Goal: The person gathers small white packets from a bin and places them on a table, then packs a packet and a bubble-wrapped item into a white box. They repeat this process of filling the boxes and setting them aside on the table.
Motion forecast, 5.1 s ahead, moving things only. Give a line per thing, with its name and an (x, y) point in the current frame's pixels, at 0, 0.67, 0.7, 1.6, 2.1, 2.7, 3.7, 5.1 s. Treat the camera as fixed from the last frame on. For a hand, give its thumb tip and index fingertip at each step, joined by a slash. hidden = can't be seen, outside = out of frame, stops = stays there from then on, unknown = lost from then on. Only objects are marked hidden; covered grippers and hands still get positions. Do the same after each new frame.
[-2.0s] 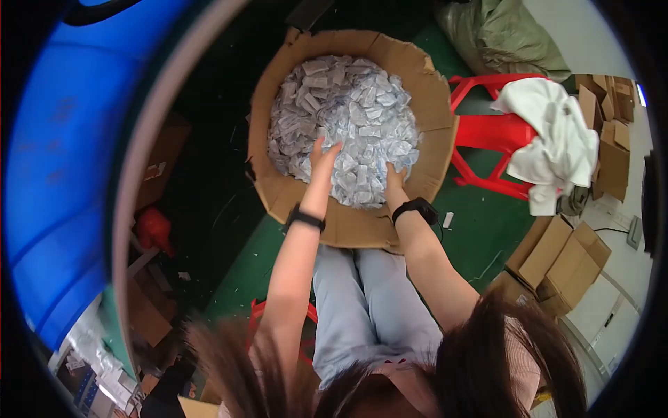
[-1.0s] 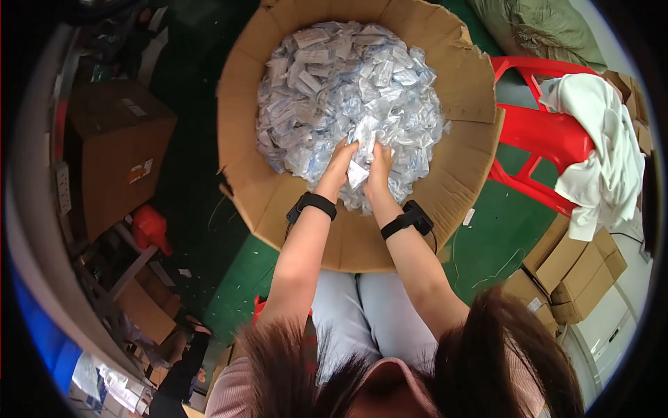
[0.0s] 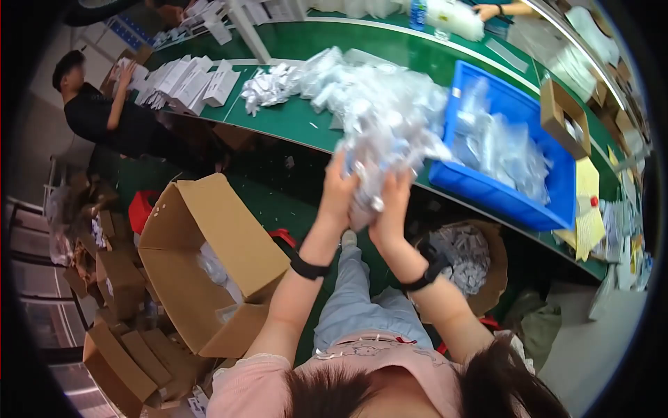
bunch of small white packets: (384, 157) (271, 80) (273, 81) hidden hidden (278, 86) stops
small white packet: hidden (314, 213) (314, 213) (314, 213) (326, 236) (296, 193) hidden (221, 63)
small white packet: (289, 162) (289, 162) (289, 162) (289, 162) (289, 162) (289, 162) (289, 162) (264, 83)
left hand: (361, 165)/(362, 143) (258, 74)/(249, 74) (260, 74)/(247, 74) (341, 235)/(335, 237) (350, 249)/(340, 246) (319, 206)/(317, 209) (307, 245)/(301, 241) (297, 119)/(293, 114)
right hand: (386, 171)/(394, 155) (271, 72)/(282, 69) (274, 74)/(284, 71) (377, 270)/(377, 257) (372, 278)/(372, 262) (363, 239)/(359, 229) (299, 181)/(291, 175) (306, 101)/(312, 103)

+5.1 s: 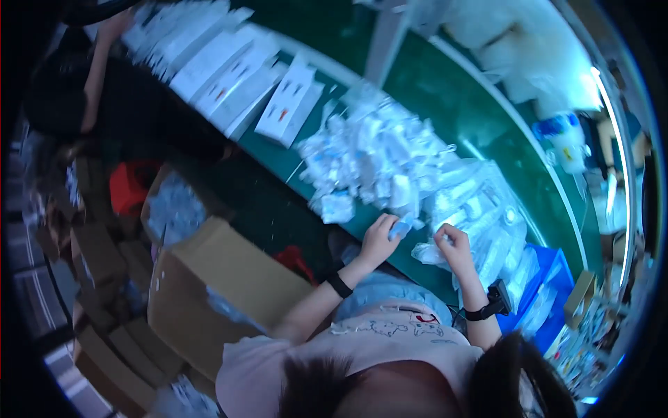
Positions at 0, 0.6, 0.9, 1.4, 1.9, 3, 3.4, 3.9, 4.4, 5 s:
small white packet: (400, 228) (328, 284) (322, 280) (262, 270) (374, 141) hidden hidden hidden hidden hidden
small white packet: (428, 253) (399, 247) (447, 265) (451, 213) hidden hidden hidden hidden hidden hidden
white product box: (289, 104) (289, 104) (289, 104) (289, 104) (289, 104) (303, 83) (505, 68) (453, 89) (459, 85) (452, 65)
bubble-wrapped handheld fan: hidden hidden hidden hidden hidden (482, 202) (491, 180) (495, 81) (461, 102) (435, 78)
left hand: (401, 229)/(398, 218) (328, 295)/(321, 286) (322, 290)/(314, 281) (263, 259)/(262, 254) (366, 155)/(368, 135) (292, 105)/(285, 49) (470, 97)/(472, 59) (434, 115)/(426, 87) (428, 106)/(422, 72) (429, 87)/(428, 71)
right hand: (435, 238)/(438, 240) (401, 229)/(410, 236) (437, 241)/(440, 250) (440, 222)/(445, 217) (445, 159)/(459, 146) (484, 199)/(492, 175) (488, 192)/(497, 174) (505, 83)/(526, 90) (447, 125)/(458, 109) (428, 145)/(435, 137)

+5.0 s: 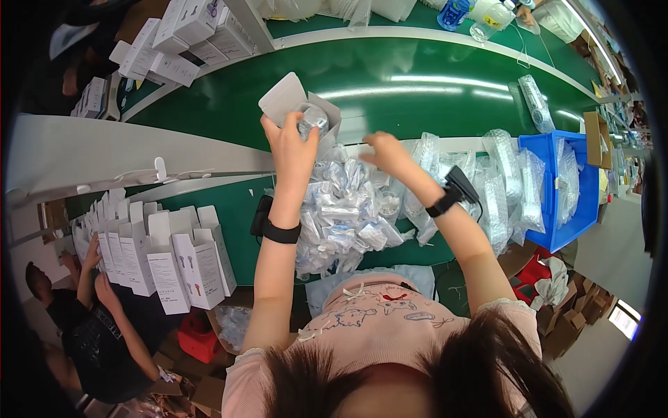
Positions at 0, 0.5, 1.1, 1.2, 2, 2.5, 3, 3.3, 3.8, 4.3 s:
white product box: (311, 120) (328, 134) (336, 139) (337, 138) (337, 87) (335, 38) stops
white product box: (201, 265) (201, 265) (201, 265) (201, 265) (201, 265) (217, 269) (345, 173) (352, 165) (346, 134) (331, 133)
bubble-wrapped handheld fan: (312, 121) (329, 131) (338, 134) (340, 133) hidden hidden hidden hidden hidden hidden
bubble-wrapped handheld fan: (535, 103) (535, 103) (535, 103) (535, 103) (535, 103) (535, 103) (535, 103) (535, 103) (460, 80) (361, 105)
small white packet: hidden (366, 163) (380, 149) (369, 141) (357, 82) hidden hidden hidden hidden hidden
left hand: (315, 129)/(300, 116) (322, 137)/(311, 137) (332, 136)/(321, 134) (333, 135)/(322, 132) (237, 223)/(211, 218) (234, 277)/(200, 251) (359, 209)/(296, 149) (371, 208)/(316, 128) (356, 169)/(326, 124) (366, 158)/(316, 142)
right hand: (364, 157)/(363, 143) (378, 174)/(372, 164) (412, 144)/(407, 130) (388, 139)/(376, 132) (351, 104)/(358, 56) (376, 85)/(377, 61) (403, 180)/(385, 134) (424, 127)/(423, 96) (457, 71)/(476, 44) (342, 112)/(368, 79)

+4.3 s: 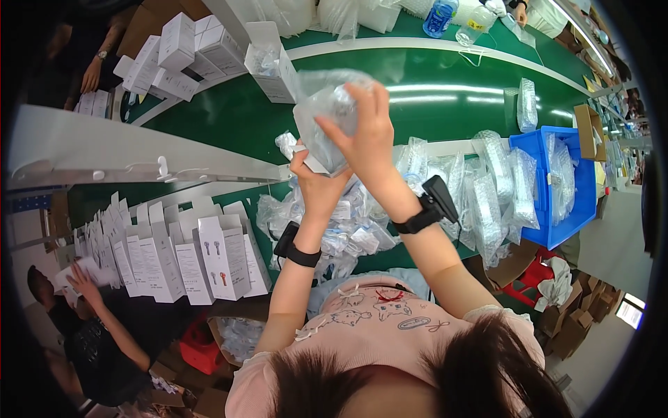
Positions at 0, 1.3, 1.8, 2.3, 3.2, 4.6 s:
white product box: (322, 141) (310, 192) (317, 143) (214, 106) stops
white product box: (225, 256) (225, 256) (225, 256) (257, 261) (333, 157) (317, 182)
bubble-wrapped handheld fan: (334, 113) (312, 190) (326, 138) hidden hidden hidden
bubble-wrapped handheld fan: (527, 104) (527, 104) (527, 104) (527, 104) (460, 87) (324, 176)
small white packet: hidden (336, 192) (346, 144) (344, 55) stops
left hand: (355, 163)/(307, 149) (311, 185)/(303, 189) (246, 219)/(205, 207) (258, 288)/(222, 240) (341, 200)/(311, 164) (309, 187)/(302, 186)
right hand: (329, 120)/(350, 89) (345, 205)/(343, 193) (338, 164)/(349, 103) (386, 86)/(393, 58) (465, 81)/(490, 56) (376, 168)/(382, 161)

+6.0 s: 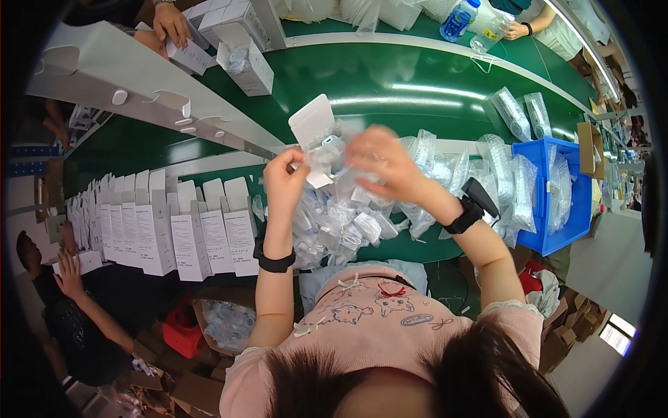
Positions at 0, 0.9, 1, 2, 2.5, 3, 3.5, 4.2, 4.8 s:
white product box: (324, 152) (221, 62) stops
white product box: (240, 236) (246, 230) (248, 230) (357, 138) (334, 149) (337, 144) (334, 139) (339, 154) (336, 160)
bubble-wrapped handheld fan: hidden (388, 185) (388, 185) (388, 185) (388, 185) (384, 147) (417, 77) (343, 147) hidden
small white packet: (326, 159) (340, 34) stops
small white packet: hidden hidden hidden hidden hidden hidden hidden (370, 162) (334, 147)
left hand: (309, 161)/(306, 160) (259, 248)/(226, 226) (262, 252)/(226, 228) (368, 183)/(315, 115) (348, 180)/(295, 123) (342, 177)/(304, 132) (352, 174)/(312, 144) (337, 171)/(313, 154) (315, 159)/(309, 157)
right hand: (360, 190)/(345, 146) (367, 126)/(367, 92) (367, 148)/(363, 112) (378, 161)/(372, 132) (390, 162)/(403, 141) (378, 138)/(388, 108) (432, 86)/(460, 52) (376, 165)/(378, 156) (363, 178)/(350, 165)

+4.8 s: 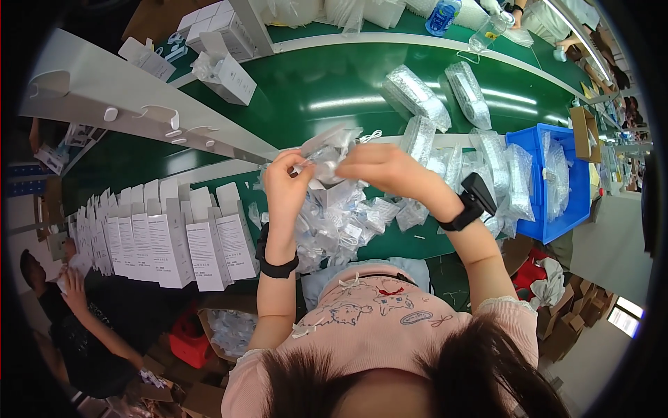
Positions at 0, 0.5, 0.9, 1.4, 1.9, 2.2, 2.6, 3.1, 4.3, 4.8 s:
white product box: (332, 167) (317, 108) (318, 51) stops
white product box: (236, 240) (236, 240) (243, 236) (305, 218) (407, 129) (385, 127) (391, 130) (391, 139) (398, 144) (393, 148)
bubble-wrapped handheld fan: (417, 98) (417, 98) (417, 98) (417, 98) (417, 98) (417, 98) (442, 67) (505, 84) hidden hidden
small white packet: (329, 155) (323, 110) hidden hidden hidden hidden hidden hidden hidden hidden
small white packet: hidden hidden hidden hidden hidden hidden hidden hidden (420, 128) (398, 143)
left hand: (312, 167)/(305, 166) (257, 206)/(230, 191) (256, 250)/(236, 222) (310, 249)/(275, 208) (401, 178)/(357, 130) (387, 160)/(349, 110) (393, 159)/(369, 126) (398, 164)/(370, 139) (379, 150)/(370, 151) (371, 148)/(362, 152)
right hand: (358, 182)/(345, 171) (330, 144)/(330, 87) (345, 111)/(339, 85) (484, 114)/(486, 104) (435, 146)/(427, 107) (389, 108)/(378, 77) (424, 66)/(449, 43) (433, 102)/(472, 85) (431, 144)/(434, 117) (416, 160)/(412, 152)

